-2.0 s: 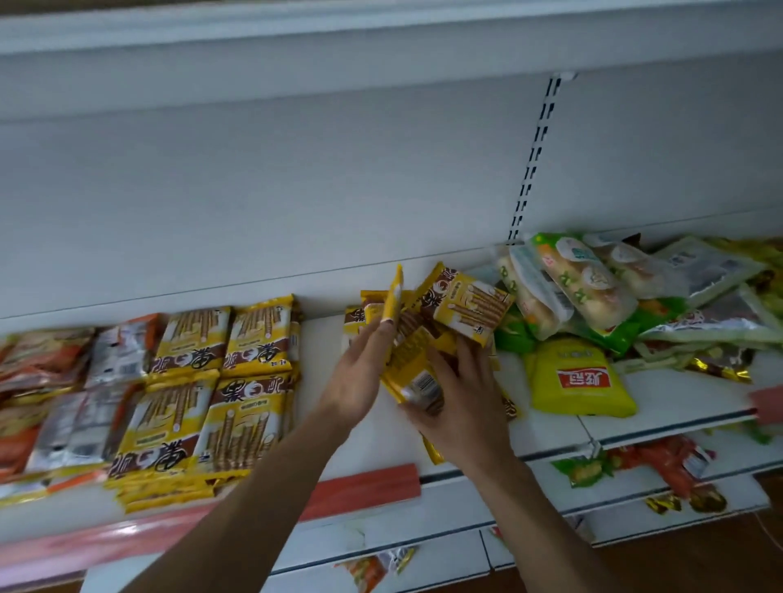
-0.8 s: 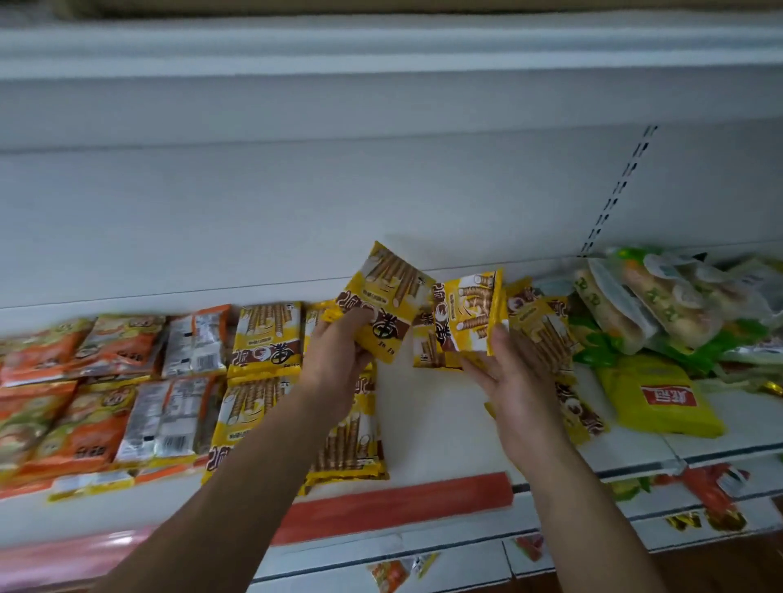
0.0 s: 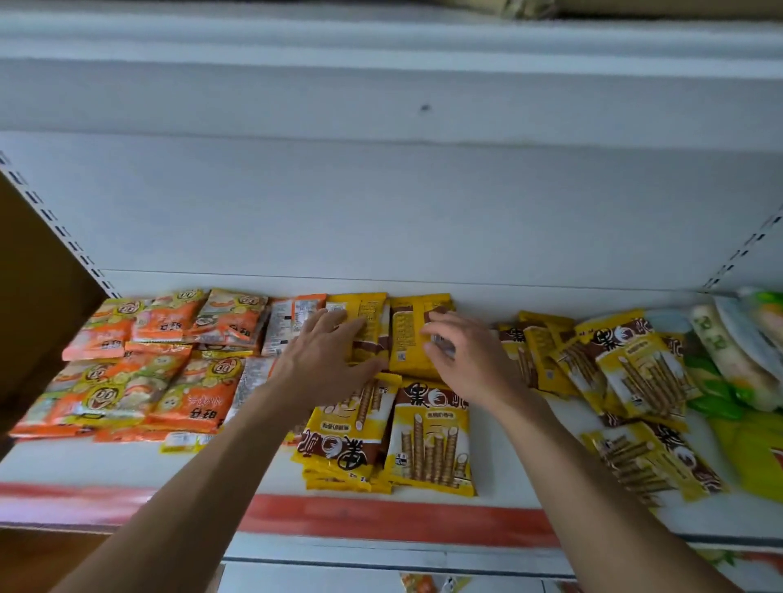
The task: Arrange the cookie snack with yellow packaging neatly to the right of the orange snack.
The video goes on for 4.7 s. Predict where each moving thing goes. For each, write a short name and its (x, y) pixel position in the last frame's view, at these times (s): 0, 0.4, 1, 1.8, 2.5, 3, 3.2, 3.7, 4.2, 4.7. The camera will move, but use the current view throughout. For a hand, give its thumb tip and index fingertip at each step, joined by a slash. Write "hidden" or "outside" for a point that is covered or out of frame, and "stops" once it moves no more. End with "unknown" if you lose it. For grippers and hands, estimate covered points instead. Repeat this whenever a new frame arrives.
yellow wafer stick packet: (418, 330) (418, 328) (420, 325) (439, 335) (439, 335) (439, 335) (439, 335) hidden hidden hidden
yellow wafer stick packet: (639, 367) (639, 367) (639, 367) (639, 367) (663, 370) (559, 330) (463, 308) (342, 316) (346, 315) (341, 318)
yellow wafer stick packet: (655, 462) (655, 462) (655, 462) (655, 462) (627, 458) (655, 423) (575, 363) (421, 322) (412, 323) (418, 329)
left hand: (385, 355)/(362, 310) (392, 358)/(373, 316) (377, 362)/(371, 329) (512, 360)/(495, 343) (705, 415)/(640, 337) (569, 350)/(585, 341) (472, 339)/(481, 313) (350, 354)/(364, 310) (369, 327)/(373, 295) (439, 309)/(441, 291)
right hand: (425, 340)/(420, 326) (416, 346)/(422, 320) (395, 363)/(405, 333) (532, 364)/(530, 354) (613, 478)/(618, 420) (696, 405)/(676, 383) (601, 353)/(591, 321) (405, 342)/(397, 320) (390, 331)/(393, 296) (457, 311)/(461, 287)

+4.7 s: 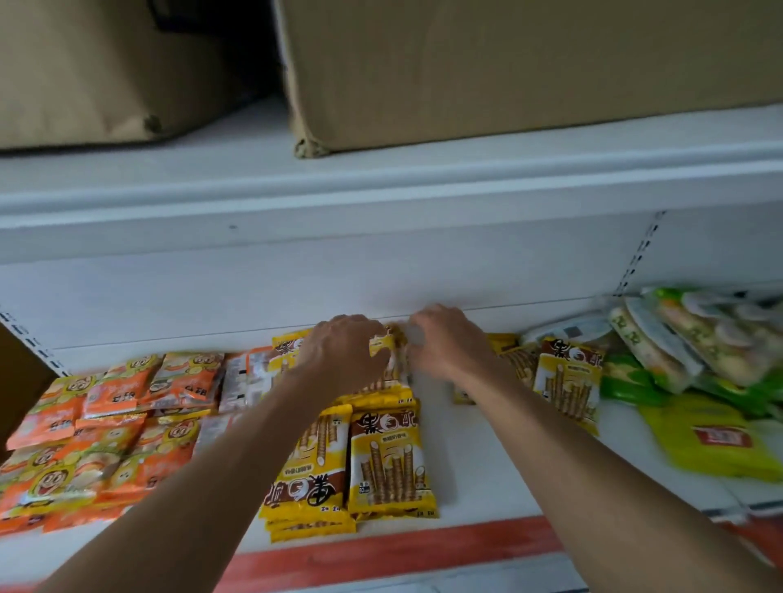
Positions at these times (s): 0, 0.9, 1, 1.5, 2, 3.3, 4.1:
yellow wafer stick packet: (569, 381) (568, 385) (564, 387) (588, 379) (519, 349) (382, 456) (383, 456)
yellow wafer stick packet: (520, 364) (531, 382) (529, 380) (540, 379) (459, 371) (306, 463) (304, 453)
yellow wafer stick packet: (499, 345) (499, 345) (499, 345) (499, 345) (499, 345) (499, 345) (495, 369)
left hand: (389, 341)/(390, 324) (569, 429)/(530, 351) (557, 424)/(534, 349) (542, 398)/(543, 356) (471, 386)/(476, 343) (333, 475)/(328, 418) (482, 413)/(479, 361)
right hand: (407, 342)/(410, 318) (561, 422)/(569, 365) (561, 418)/(572, 370) (628, 393)/(618, 367) (532, 388)/(515, 366) (355, 438)/(370, 401) (501, 408)/(504, 356)

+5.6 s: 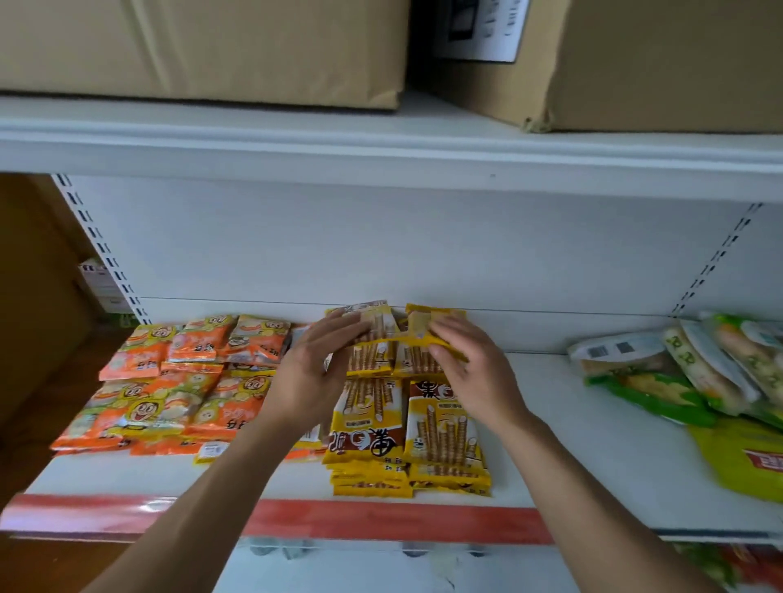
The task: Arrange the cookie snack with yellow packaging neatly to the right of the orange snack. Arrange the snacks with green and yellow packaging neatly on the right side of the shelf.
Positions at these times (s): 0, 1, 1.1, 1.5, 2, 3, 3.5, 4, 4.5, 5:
yellow wafer stick packet: (365, 323) (357, 340) stops
yellow wafer stick packet: (433, 325) (418, 338) stops
clear bread roll pack with barcode: (621, 352) (621, 352) (621, 352) (621, 352) (621, 352) (621, 352) (621, 352) (633, 353) (622, 356) (531, 369)
green and clear bread roll pack: (752, 355) (752, 355) (752, 355) (752, 355) (752, 355) (752, 355) (752, 355) (769, 377) (749, 372) (680, 365)
green and clear bread roll pack: outside outside outside outside outside outside outside outside (782, 338) (719, 317)
yellow potato chip bag: (746, 457) (746, 457) (746, 457) (746, 457) (746, 457) (727, 450) (737, 454) (763, 461) stops
left hand: (344, 347)/(367, 321) (340, 473)/(363, 431) (349, 481)/(363, 432) (358, 461)/(367, 422) (418, 404)/(421, 380) (690, 434)/(675, 377) (694, 421)/(676, 390) (616, 372)/(610, 331) (608, 374)/(593, 341) (544, 384)/(520, 348)
right hand: (432, 349)/(430, 320) (422, 358)/(421, 337) (422, 361)/(421, 337) (420, 359)/(419, 337) (472, 357)/(475, 343) (728, 453)/(738, 431) (744, 451)/(741, 426) (773, 391)/outside (760, 371)/(769, 363) (711, 368)/(680, 357)

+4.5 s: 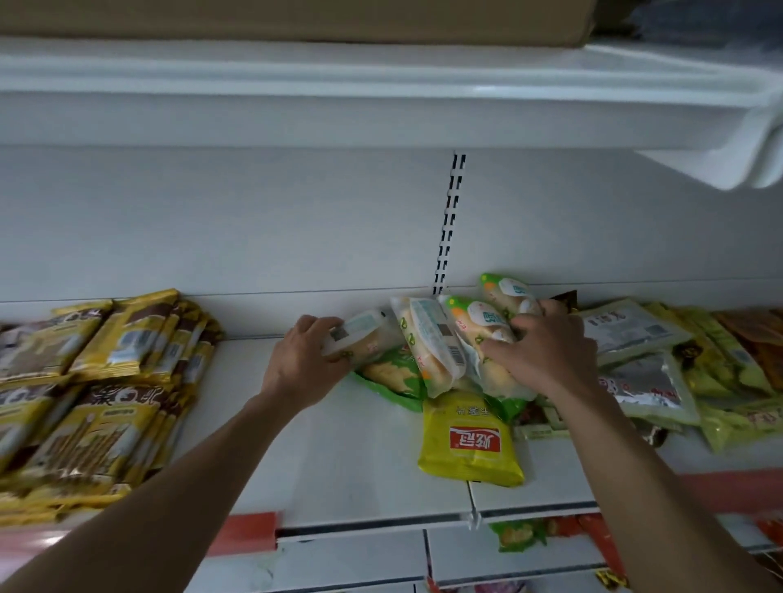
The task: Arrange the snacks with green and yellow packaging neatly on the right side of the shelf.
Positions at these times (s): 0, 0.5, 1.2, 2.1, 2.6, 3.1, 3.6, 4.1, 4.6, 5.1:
clear bread roll pack with barcode: (361, 335) (245, 359) (206, 349) (207, 341) (212, 361) (208, 352) (211, 346) (210, 348) (213, 360) (213, 360)
green and clear bread roll pack: (486, 342) (323, 349) (264, 361) (272, 357) (262, 347) (249, 361) (249, 361) (258, 357) (263, 362) (263, 362)
green and clear bread roll pack: (516, 303) (356, 292) (300, 336) (296, 339) (313, 345) (301, 348) (292, 347) (305, 346) (315, 352) (315, 352)
clear bread roll pack with white back: (431, 342) (431, 342) (431, 342) (431, 342) (406, 329) (219, 428) (223, 446) stops
green potato chip bag: (394, 377) (394, 377) (394, 377) (394, 377) (394, 377) (394, 377) (394, 377) (394, 377) (382, 370) (400, 356)
green potato chip bag: (511, 401) (511, 401) (511, 401) (511, 401) (511, 401) (511, 401) (511, 401) (511, 401) (511, 401) (522, 363)
left hand: (347, 356)/(340, 320) (263, 374)/(250, 334) (263, 363)/(264, 328) (274, 348)/(275, 321) (341, 395)/(337, 332) (183, 327)/(196, 304) (224, 373)/(234, 349) (251, 387)/(260, 353) (348, 379)/(361, 343) (418, 414)/(416, 366)
right hand: (482, 341)/(506, 330) (318, 354)/(345, 338) (286, 357)/(292, 328) (293, 333)/(308, 316) (408, 333)/(420, 309) (258, 446)/(226, 407) (278, 372)/(293, 338) (266, 385)/(277, 350) (387, 362)/(398, 337) (452, 388)/(469, 351)

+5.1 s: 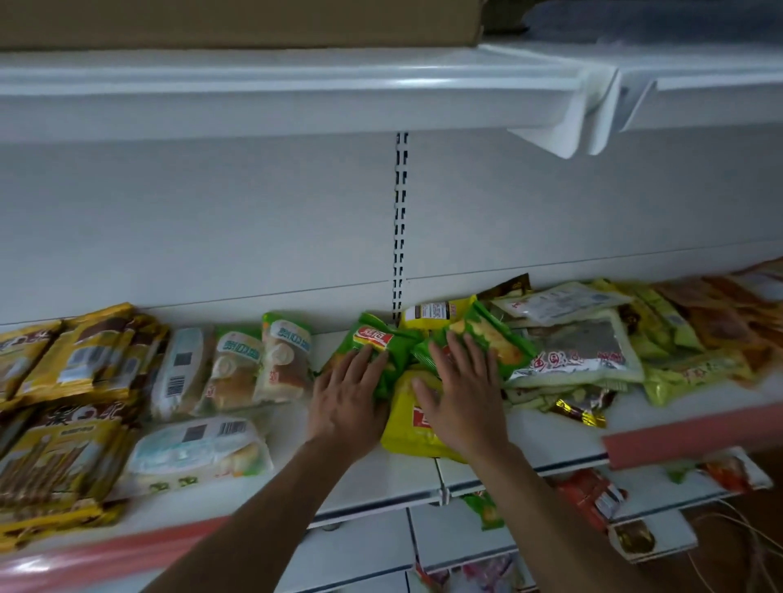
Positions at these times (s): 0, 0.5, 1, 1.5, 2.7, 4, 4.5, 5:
green potato chip bag: (367, 351) (357, 347) (353, 341) (357, 347) (348, 353) stops
green potato chip bag: (480, 345) (476, 346) (470, 354) (471, 313) (516, 313) (504, 337) (504, 337) (502, 365)
yellow potato chip bag: (416, 416) (416, 416) (416, 416) (416, 416) (416, 416) (416, 416) (416, 416) (400, 450)
yellow potato chip bag: (437, 313) (437, 313) (437, 313) (437, 313) (418, 329) (389, 339) (401, 340) (414, 338)
left hand: (387, 404)/(383, 359) (392, 385)/(384, 339) (383, 372)/(380, 335) (390, 367)/(377, 335) (380, 361)/(364, 330) (383, 351)/(363, 320) (381, 341)/(367, 315) (420, 458)/(416, 423)
right hand: (416, 375)/(431, 339) (421, 379)/(437, 349) (444, 382)/(444, 353) (461, 335)/(454, 311) (412, 318)/(443, 319) (388, 340)/(385, 311) (406, 322)/(408, 295) (432, 400)/(450, 350)

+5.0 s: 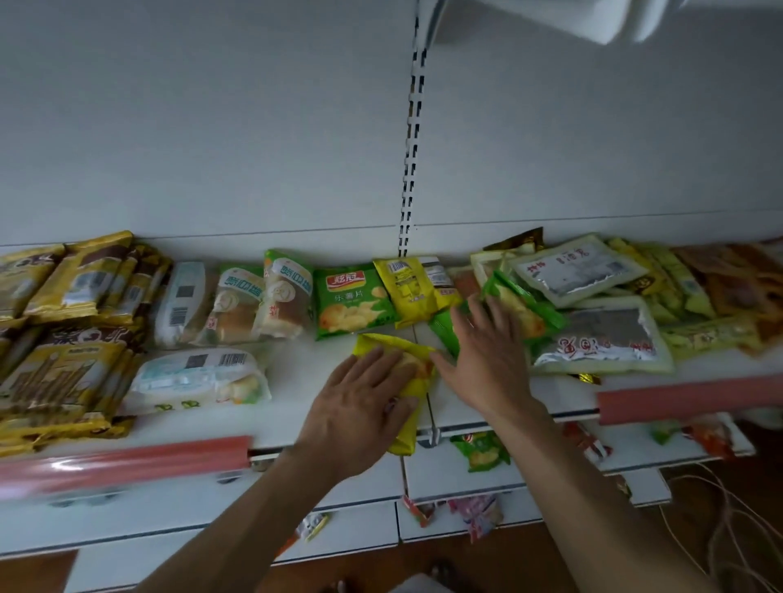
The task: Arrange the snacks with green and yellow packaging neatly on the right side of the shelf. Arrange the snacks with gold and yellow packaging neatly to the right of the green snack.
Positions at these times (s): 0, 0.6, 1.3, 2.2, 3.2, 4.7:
green potato chip bag: (352, 300) (352, 300) (352, 300) (347, 289) (341, 292) (430, 278)
green potato chip bag: (504, 318) (454, 352) (439, 372) (426, 379) (415, 377) (465, 361)
yellow potato chip bag: (394, 389) (357, 392) (378, 376) (359, 376) (345, 390) (412, 363)
yellow potato chip bag: (418, 286) (418, 286) (418, 286) (409, 282) (405, 287) (459, 282)
left hand: (413, 399)/(412, 367) (395, 397)/(380, 350) (393, 351)/(375, 312) (376, 329)/(365, 296) (371, 330)/(365, 304) (566, 291)/(525, 261)
right hand: (430, 346)/(453, 299) (429, 364)/(435, 316) (414, 332)/(405, 298) (387, 306)/(394, 285) (385, 312)/(387, 297) (561, 358)/(573, 301)

